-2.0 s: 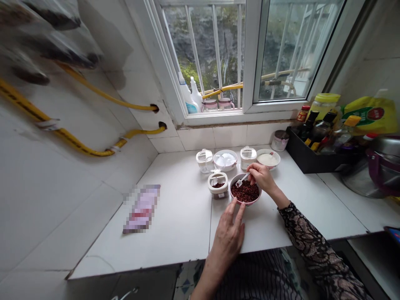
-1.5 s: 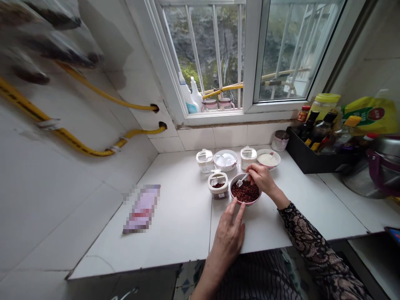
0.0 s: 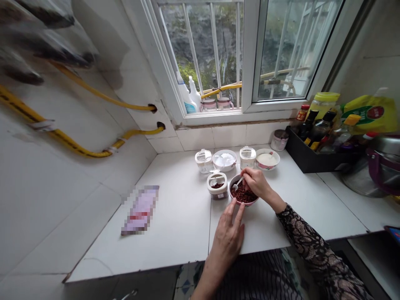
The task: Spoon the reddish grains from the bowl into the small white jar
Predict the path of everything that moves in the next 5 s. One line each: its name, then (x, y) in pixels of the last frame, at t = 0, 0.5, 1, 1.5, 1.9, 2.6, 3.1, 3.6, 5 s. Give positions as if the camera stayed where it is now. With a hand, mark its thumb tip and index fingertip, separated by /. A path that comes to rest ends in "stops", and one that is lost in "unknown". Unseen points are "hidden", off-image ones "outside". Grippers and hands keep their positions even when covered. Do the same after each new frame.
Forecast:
small white plastic spoon: (238, 183) (242, 180) (241, 181) (237, 173) (227, 178) (239, 184) (239, 185) (240, 183) (242, 179)
right hand: (245, 174)/(242, 178) (248, 171)/(246, 174) (248, 172)/(246, 174) (243, 167)/(242, 169) (241, 173)/(236, 175) (245, 175)/(243, 178) (246, 174)/(243, 177) (246, 174)/(244, 175) (248, 172)/(246, 175)

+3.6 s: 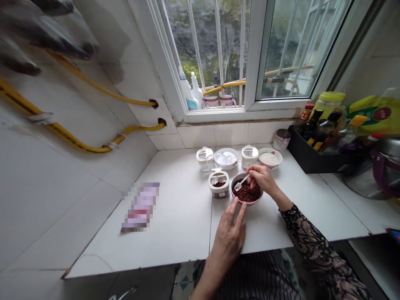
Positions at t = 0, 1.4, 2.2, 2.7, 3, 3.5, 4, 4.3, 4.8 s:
small white plastic spoon: (241, 182) (244, 178) (241, 180) (242, 177) (231, 174) (247, 177) (241, 182) (243, 181) (229, 175)
right hand: (248, 173)/(246, 174) (250, 171)/(248, 174) (248, 171)/(247, 173) (249, 168)/(249, 170) (241, 169)/(239, 171) (251, 169)/(249, 173) (246, 174)/(245, 176) (248, 173)/(246, 174) (239, 172)/(236, 174)

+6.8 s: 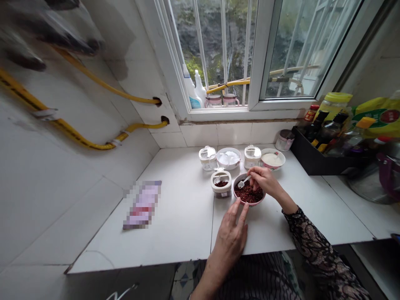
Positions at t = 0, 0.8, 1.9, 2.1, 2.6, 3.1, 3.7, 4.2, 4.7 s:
small white plastic spoon: (244, 182) (229, 178) (244, 181) (245, 181) (245, 180) (236, 173) (244, 180) (243, 182) (242, 185)
right hand: (249, 174)/(247, 177) (240, 175)/(236, 176) (249, 172)/(248, 176) (248, 173)/(248, 178) (249, 171)/(249, 175) (246, 168)/(243, 170) (250, 172)/(247, 177) (249, 173)/(248, 176) (247, 175)/(246, 178)

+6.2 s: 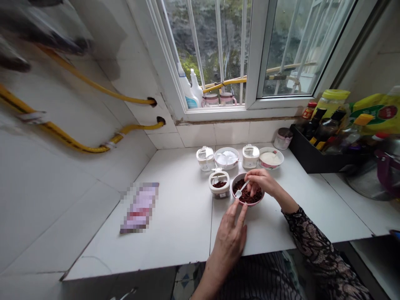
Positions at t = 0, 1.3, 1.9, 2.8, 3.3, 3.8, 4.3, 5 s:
small white plastic spoon: (242, 189) (242, 172) (243, 177) (243, 180) (233, 171) (241, 175) (241, 180) (241, 181)
right hand: (245, 179)/(245, 181) (248, 165)/(248, 169) (250, 169)/(247, 174) (247, 171)/(248, 176) (245, 166)/(241, 169) (249, 168)/(246, 172) (245, 171)/(245, 178) (245, 171)/(246, 177)

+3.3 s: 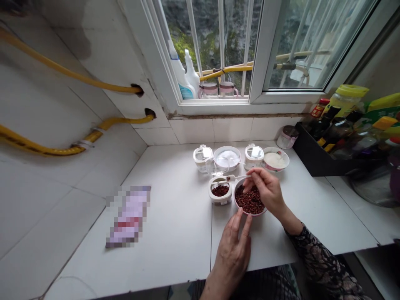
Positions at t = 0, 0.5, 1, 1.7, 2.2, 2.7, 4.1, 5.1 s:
small white plastic spoon: (237, 178) (246, 182) (245, 187) (245, 188) (248, 179) (236, 182) (247, 190) (247, 188)
right hand: (252, 173)/(246, 176) (254, 175)/(251, 179) (250, 177)/(249, 184) (250, 178)/(250, 183) (256, 171)/(253, 175) (252, 181)/(244, 182) (251, 179)/(251, 185) (253, 177)/(254, 181)

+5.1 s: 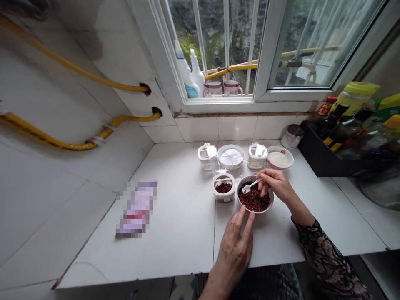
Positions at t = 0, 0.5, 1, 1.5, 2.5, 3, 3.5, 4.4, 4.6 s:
small white plastic spoon: (250, 186) (240, 176) (243, 179) (247, 187) (249, 178) (236, 182) (248, 188) (242, 178) (231, 185)
right hand: (256, 175)/(257, 179) (255, 170)/(250, 173) (257, 176)/(251, 178) (252, 178)/(251, 183) (258, 170)/(255, 174) (253, 184)/(244, 185) (250, 178)/(251, 185) (255, 172)/(251, 175) (246, 186)/(238, 187)

